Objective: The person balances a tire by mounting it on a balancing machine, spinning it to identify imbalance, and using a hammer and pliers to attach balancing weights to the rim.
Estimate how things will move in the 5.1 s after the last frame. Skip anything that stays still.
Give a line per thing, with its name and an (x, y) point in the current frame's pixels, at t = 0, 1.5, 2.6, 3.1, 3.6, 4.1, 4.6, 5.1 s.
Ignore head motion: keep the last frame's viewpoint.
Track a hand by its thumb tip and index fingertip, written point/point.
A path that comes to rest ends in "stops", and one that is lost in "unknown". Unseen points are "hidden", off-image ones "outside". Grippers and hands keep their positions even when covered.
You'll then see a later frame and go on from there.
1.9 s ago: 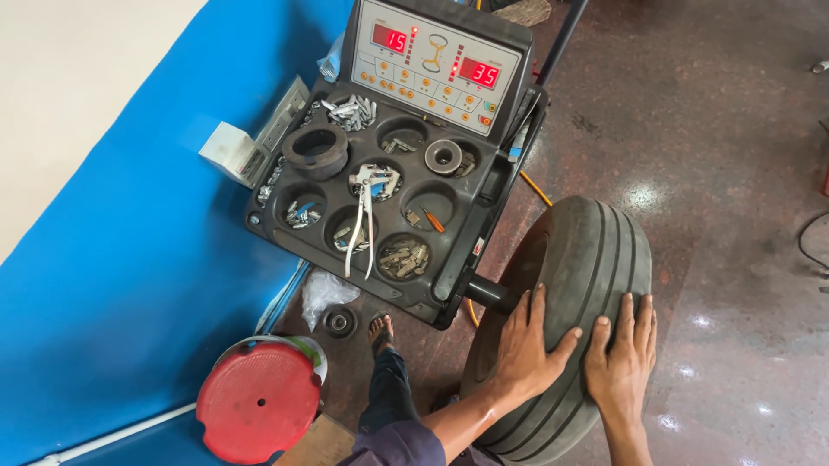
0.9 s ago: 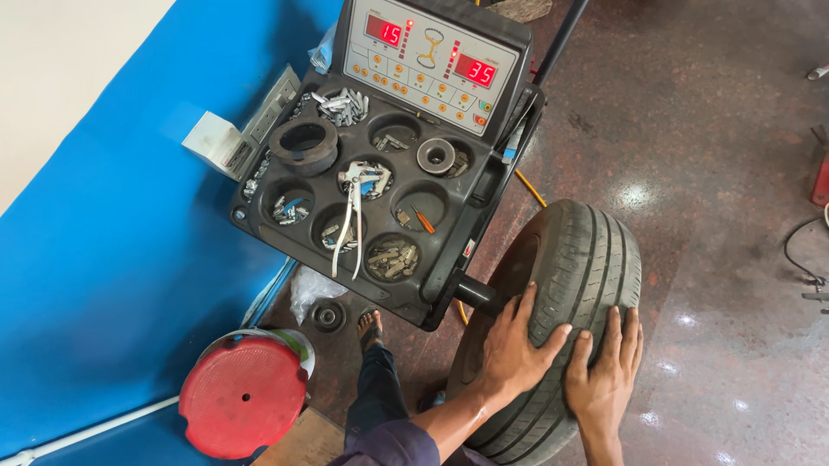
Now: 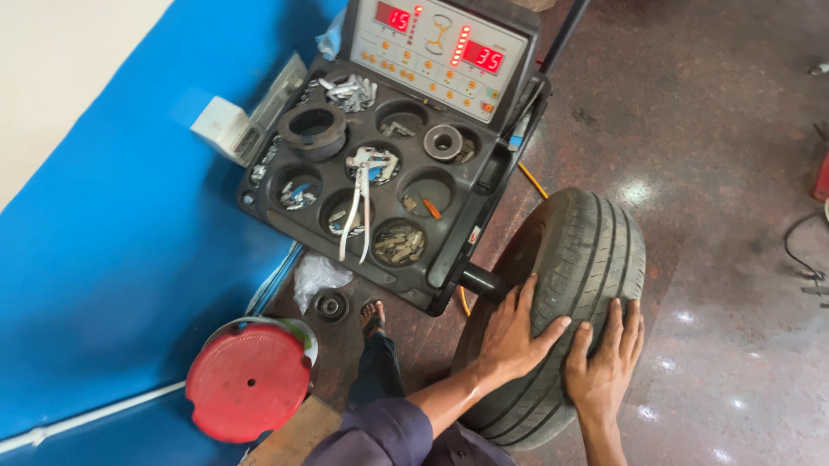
wheel weight hammer pliers: (359, 198) (392, 196) (429, 241) (444, 227) (434, 227) (409, 231) (375, 236) (371, 239)
large dark metal ring: (312, 131) (299, 79) (329, 99) stops
small steel centering cone: (443, 142) (443, 142) (427, 120) (412, 130) (387, 122) stops
left hand: (564, 325)/(527, 275) (312, 124)/(312, 105) (442, 133)/(425, 114) (421, 145)/(403, 115) (386, 161)/(386, 151) (300, 211)/(304, 209) (316, 232)/(319, 228) (350, 241)/(358, 238)
right hand: (587, 328)/(618, 303) (382, 265)/(423, 232) (404, 309)/(447, 278) (425, 298)/(458, 266) (419, 297)/(449, 267) (405, 294)/(409, 269) (376, 300)/(385, 270) (369, 304)/(382, 274)

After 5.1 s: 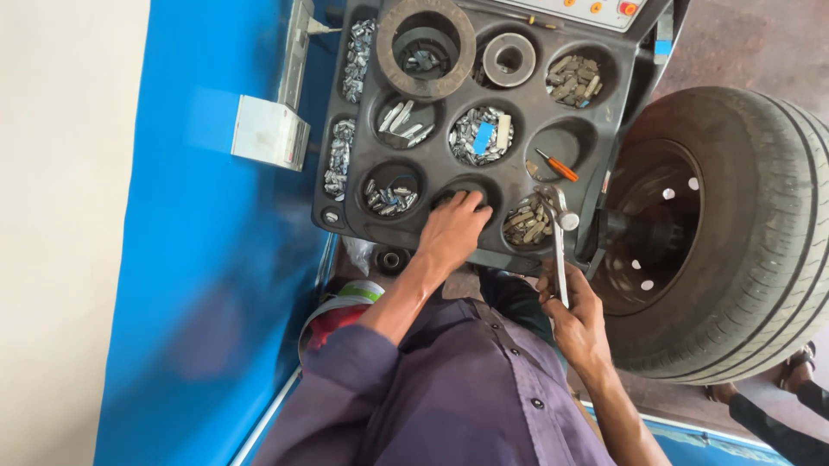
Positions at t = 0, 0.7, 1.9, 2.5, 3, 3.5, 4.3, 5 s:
car tire on steel rim: (715, 236) (715, 236) (715, 236) (705, 251) (711, 244) (713, 246) (691, 225) (684, 236)
wheel weight hammer pliers: (558, 243) (552, 251) (593, 257) outside outside outside (815, 177) outside
small silver wheel weight: hidden hidden (521, 219) (579, 230) (610, 235) (584, 235) hidden hidden
left hand: (472, 221)/(479, 213) (468, 212)/(474, 206) (513, 219)/(524, 211) (572, 234)/(574, 233) (609, 236)/(611, 236) (586, 231)/(581, 225) (375, 185)/(384, 179) (454, 133)/(453, 130)
right hand: (548, 305)/(545, 262) (542, 307)/(541, 265) (574, 321)/(576, 287) (815, 258)/outside (806, 248)/outside (809, 247)/outside (797, 228)/(798, 240) (792, 248)/(824, 232)

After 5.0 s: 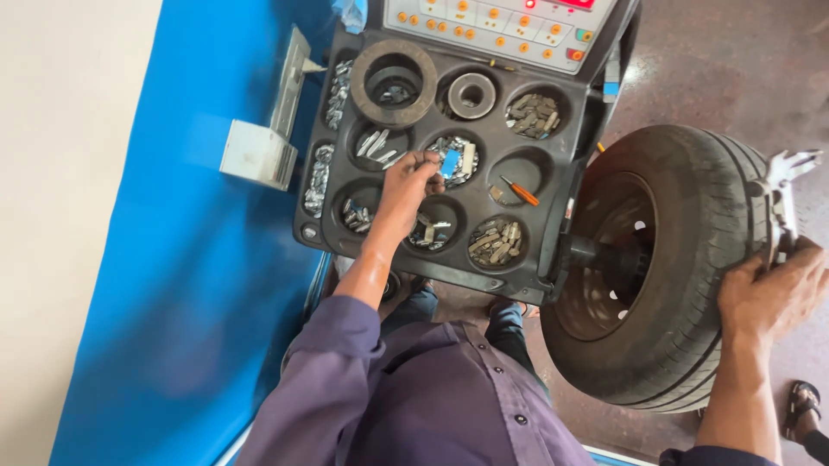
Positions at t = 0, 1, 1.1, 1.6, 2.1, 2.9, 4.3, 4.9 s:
car tire on steel rim: (661, 268) (677, 282) (679, 280) (689, 282) (700, 281) (702, 290) stops
wheel weight hammer pliers: (782, 205) (767, 218) (770, 217) (771, 216) (769, 219) (781, 285) (736, 262) (720, 268)
small silver wheel weight: (438, 157) (472, 195) (492, 214) (591, 278) (615, 288) (733, 271) (758, 267) (733, 273)
left hand: (436, 160)/(436, 158) (467, 197)/(471, 196) (488, 217)/(493, 214) (595, 292)/(600, 277) (628, 299)/(616, 294) (731, 271)/(729, 268) (760, 266)/(757, 265) (732, 274)/(729, 270)
right hand: (759, 276)/(784, 259) (751, 279)/(777, 264) (753, 278)/(777, 263) (755, 277)/(780, 263) (752, 280)/(782, 267) (744, 314)/(731, 306) (703, 309)/(705, 277) (677, 294)/(668, 303)

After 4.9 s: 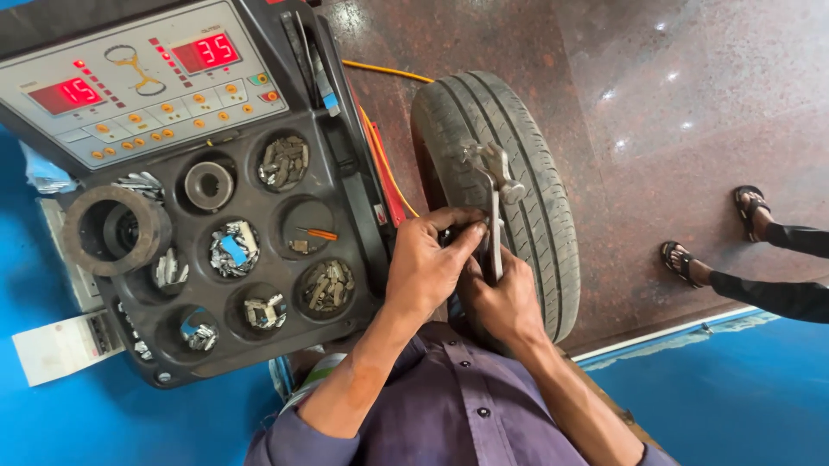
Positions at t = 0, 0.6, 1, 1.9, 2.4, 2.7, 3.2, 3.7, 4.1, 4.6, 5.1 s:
wheel weight hammer pliers: (495, 210) (554, 230) (576, 214) (595, 242) (580, 272) (564, 267) (549, 269) (526, 278) (535, 272) (598, 244) (578, 243)
small silver wheel weight: (486, 223) (530, 240) (539, 233) (538, 224) (518, 232) (494, 245) (496, 245) (500, 249) (498, 249) (494, 231) (544, 164)
left hand: (481, 227)/(485, 218) (523, 246)/(519, 235) (536, 234)/(538, 219) (537, 225)/(534, 215) (516, 225)/(517, 224) (494, 240)/(494, 239) (494, 235)/(497, 227) (498, 239)/(502, 221) (496, 238)/(502, 220) (500, 214)/(504, 202) (543, 174)/(556, 163)
right hand: (466, 260)/(470, 269) (532, 284)/(526, 255) (572, 252)/(588, 242) (570, 264)/(581, 259) (555, 304)/(564, 293) (548, 305)/(554, 293) (567, 297)/(546, 268) (549, 309)/(545, 276) (560, 300)/(549, 274) (579, 289)/(589, 255) (570, 301)/(573, 260)

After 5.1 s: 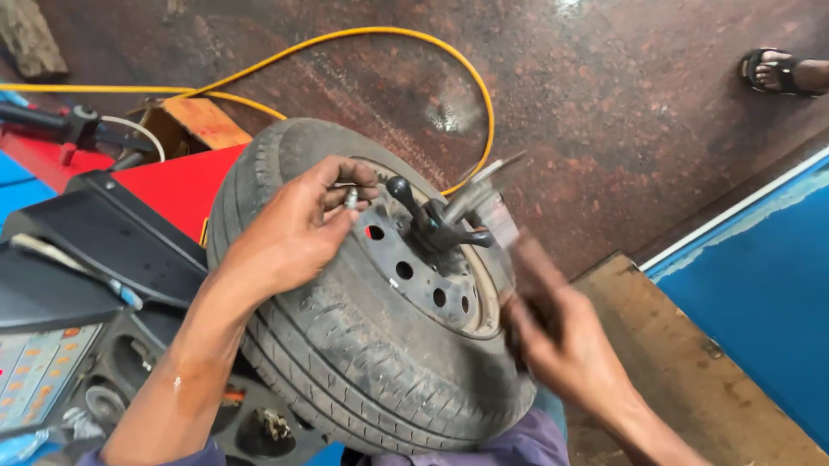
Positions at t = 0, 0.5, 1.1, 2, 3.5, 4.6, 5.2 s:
wheel weight hammer pliers: (499, 227) (519, 258) (283, 279) (325, 279) (521, 231) (472, 248) (427, 288)
small silver wheel weight: (351, 198) (353, 245) (317, 266) (316, 297) (365, 286) (376, 294) (372, 294)
left hand: (355, 212)/(374, 180) (336, 267)/(348, 242) (255, 321)/(267, 293) (259, 354)/(270, 332) (361, 289)/(367, 282) (368, 290)/(376, 282) (362, 282)/(367, 254)
right hand: (502, 317)/(505, 248) (495, 362)/(472, 314) (299, 361)/(294, 312) (338, 358)/(340, 351) (516, 296)/(517, 288) (472, 310)/(478, 250) (463, 347)/(453, 280)

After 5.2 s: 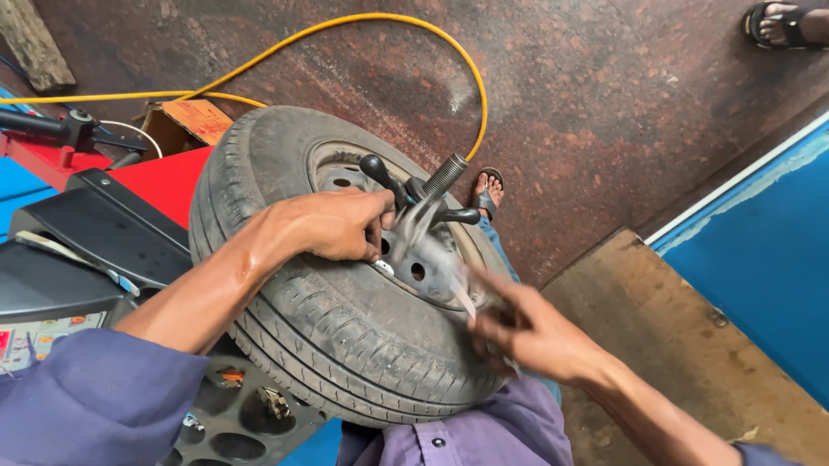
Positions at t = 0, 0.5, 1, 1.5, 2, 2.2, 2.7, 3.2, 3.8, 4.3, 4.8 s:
car tire on steel rim: (354, 267) (354, 267) (352, 257) (330, 280) (355, 274) (348, 273) (343, 294) (344, 307) (338, 310) (345, 294) (319, 303)
wheel weight hammer pliers: (440, 259) (509, 187) (521, 211) (463, 200) (375, 118) (326, 159) (271, 203) (219, 224) (214, 242) (230, 241) (256, 241)
left hand: (373, 254)/(377, 225) (371, 252)/(375, 227) (316, 213)/(313, 188) (254, 233)/(237, 197) (301, 318)/(281, 277) (304, 305)/(304, 262) (387, 348)/(357, 298) (393, 361)/(368, 312) (381, 358)/(365, 296) (434, 350)/(396, 284) (306, 356)/(304, 332)
right hand: (478, 318)/(467, 251) (522, 258)/(539, 199) (498, 311)/(523, 236) (456, 293)/(481, 212) (417, 229)/(435, 199) (379, 241)/(409, 213) (331, 257)/(338, 218) (281, 258)/(265, 226) (270, 279)/(257, 241) (288, 279)/(275, 245) (312, 279)/(302, 255)

